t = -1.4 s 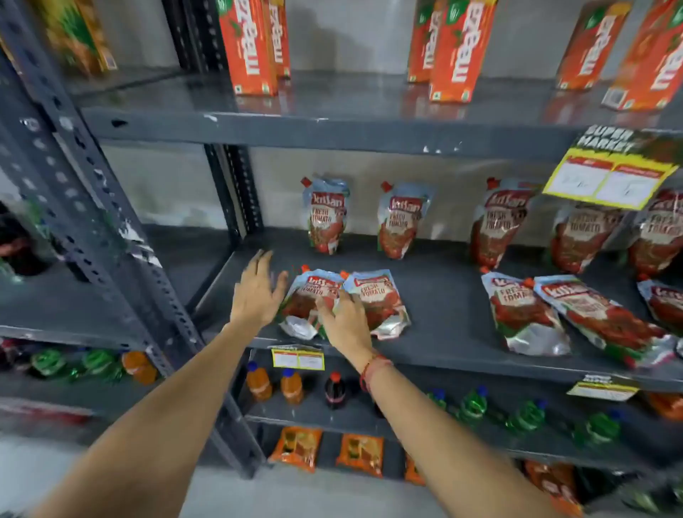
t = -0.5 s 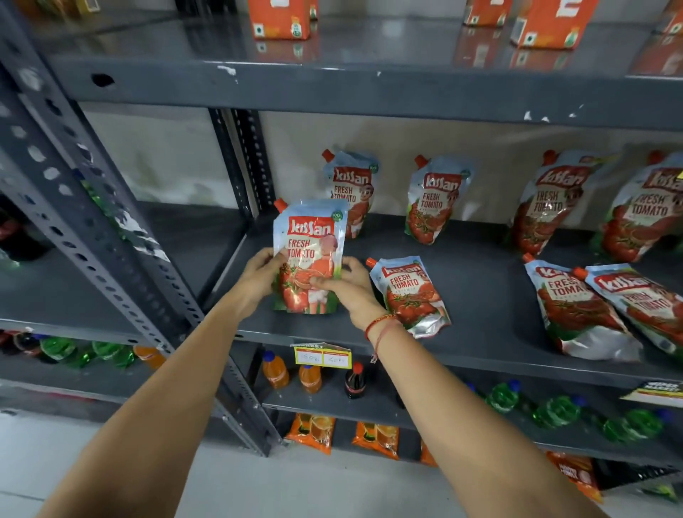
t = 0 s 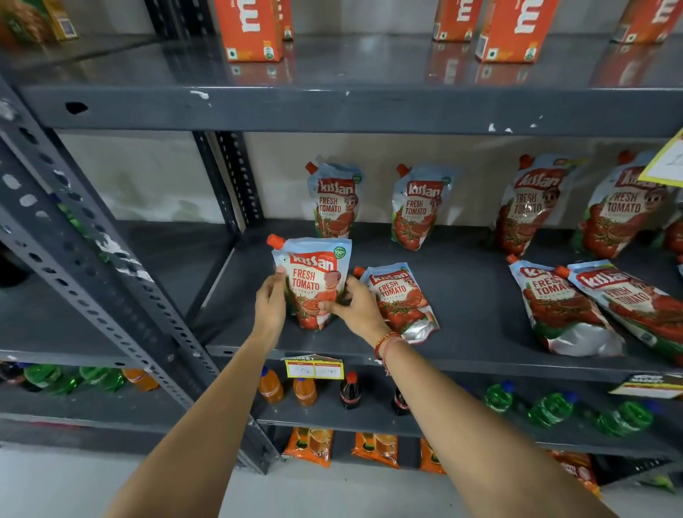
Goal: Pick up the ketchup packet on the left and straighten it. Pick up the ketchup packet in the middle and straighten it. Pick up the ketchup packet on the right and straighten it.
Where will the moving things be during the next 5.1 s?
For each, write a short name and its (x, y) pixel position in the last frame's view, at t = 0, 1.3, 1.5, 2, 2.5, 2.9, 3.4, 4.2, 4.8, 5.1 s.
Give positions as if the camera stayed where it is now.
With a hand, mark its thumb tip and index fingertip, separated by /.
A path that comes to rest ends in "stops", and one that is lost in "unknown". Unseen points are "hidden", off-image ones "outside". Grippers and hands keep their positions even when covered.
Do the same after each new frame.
small Kissan ketchup pouch: (398, 301) (407, 288) (417, 268) (422, 281) (426, 284) stops
large Kissan ketchup pouch: (561, 308) (561, 308) (561, 308) (561, 308) (561, 308) (551, 310) (557, 311) (523, 318) (552, 277) (560, 276)
left hand: (283, 269)/(295, 277) (386, 276)/(388, 280) (387, 257)/(393, 257) (405, 301)/(400, 298) (408, 322)/(394, 302) (513, 314)/(507, 303) (544, 329)/(545, 328) (545, 300)/(514, 308) (548, 238)/(545, 266) (568, 262)/(528, 262)
right hand: (318, 303)/(329, 281) (412, 301)/(419, 294) (420, 290)/(438, 276) (419, 322)/(430, 301) (432, 330)/(445, 305) (562, 284)/(564, 281) (567, 319)/(554, 320) (567, 316)/(552, 316) (605, 243)/(622, 243) (651, 229)/(642, 233)

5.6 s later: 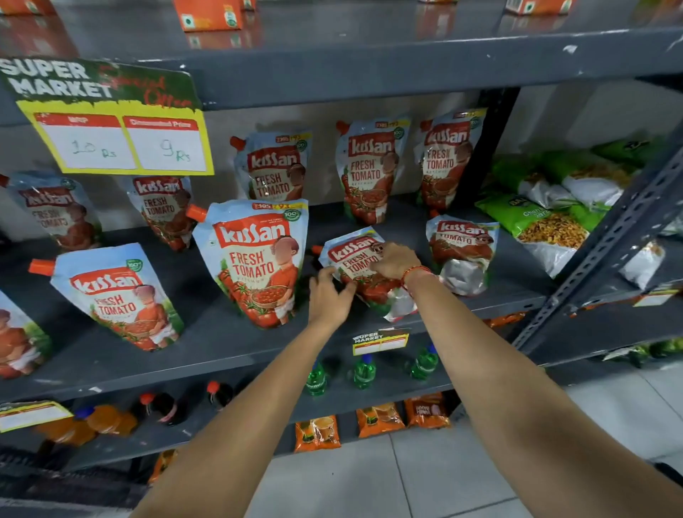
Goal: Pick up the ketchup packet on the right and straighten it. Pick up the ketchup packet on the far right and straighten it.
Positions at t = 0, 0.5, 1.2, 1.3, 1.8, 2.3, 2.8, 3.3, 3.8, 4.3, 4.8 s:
large Kissan ketchup pouch: (366, 271) (371, 279) (373, 238) (372, 238) (367, 239) (368, 232) stops
large Kissan ketchup pouch: (462, 253) (462, 253) (462, 253) (462, 253) (462, 253) (459, 255) (459, 250) (500, 225) (496, 231) (505, 228) (510, 226)
left hand: (352, 282)/(337, 269) (349, 259)/(344, 268) (345, 202)/(355, 216) (342, 203)/(352, 215) (375, 266)/(340, 257) (448, 233)/(437, 239) (467, 227)/(459, 237) (499, 187)/(483, 196) (484, 257)/(460, 238) (491, 283)/(469, 265) (491, 280)/(470, 263)
right hand: (368, 267)/(382, 254) (381, 256)/(389, 268) (402, 202)/(401, 204) (399, 199)/(400, 200) (439, 183)/(437, 193) (474, 246)/(478, 261) (477, 242)/(475, 245) (540, 173)/(537, 176) (499, 240)/(504, 227) (498, 271)/(505, 253) (500, 269)/(506, 254)

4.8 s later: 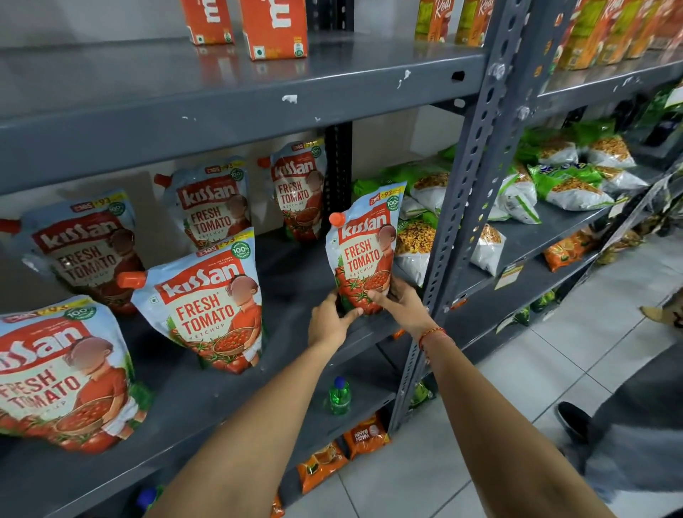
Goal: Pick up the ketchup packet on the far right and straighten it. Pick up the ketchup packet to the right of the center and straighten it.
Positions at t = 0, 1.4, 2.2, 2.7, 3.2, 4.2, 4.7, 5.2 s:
large Kissan ketchup pouch: (62, 376) (62, 376) (62, 376) (62, 376) (70, 372) (133, 359) stops
large Kissan ketchup pouch: (207, 304) (250, 302) (271, 297) (281, 304) stops
left hand: (362, 308)/(343, 292) (264, 360)/(242, 338) (275, 360)/(250, 333) (119, 429)/(126, 421) (90, 447)/(67, 414) (142, 435)/(118, 403) (93, 455)/(78, 423) outside
right hand: (368, 294)/(372, 276) (267, 345)/(276, 319) (285, 348)/(297, 316) (177, 388)/(201, 372) (88, 437)/(108, 394) (152, 416)/(172, 371) (153, 422)/(196, 378) outside

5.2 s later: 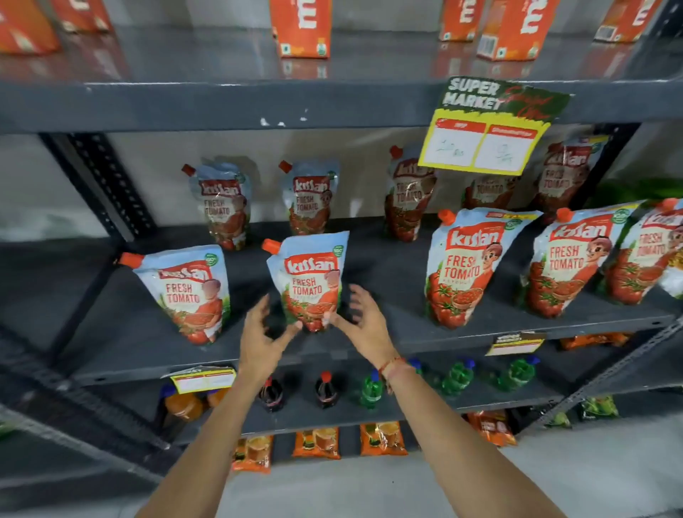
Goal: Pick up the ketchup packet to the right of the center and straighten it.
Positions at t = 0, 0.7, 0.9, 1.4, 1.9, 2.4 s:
small Kissan ketchup pouch: (187, 293) (187, 293) (187, 293) (187, 293) (200, 298) (198, 299)
small Kissan ketchup pouch: (308, 281) (318, 286) stops
left hand: (299, 324)/(269, 297) (314, 329)/(304, 308) (315, 330)/(304, 309) (174, 328)/(140, 310) (200, 341)/(193, 319) (189, 339)/(169, 318)
right hand: (325, 316)/(345, 288) (320, 323)/(329, 302) (321, 325)/(330, 305) (224, 338)/(242, 306) (209, 337)/(223, 308) (214, 334)/(232, 308)

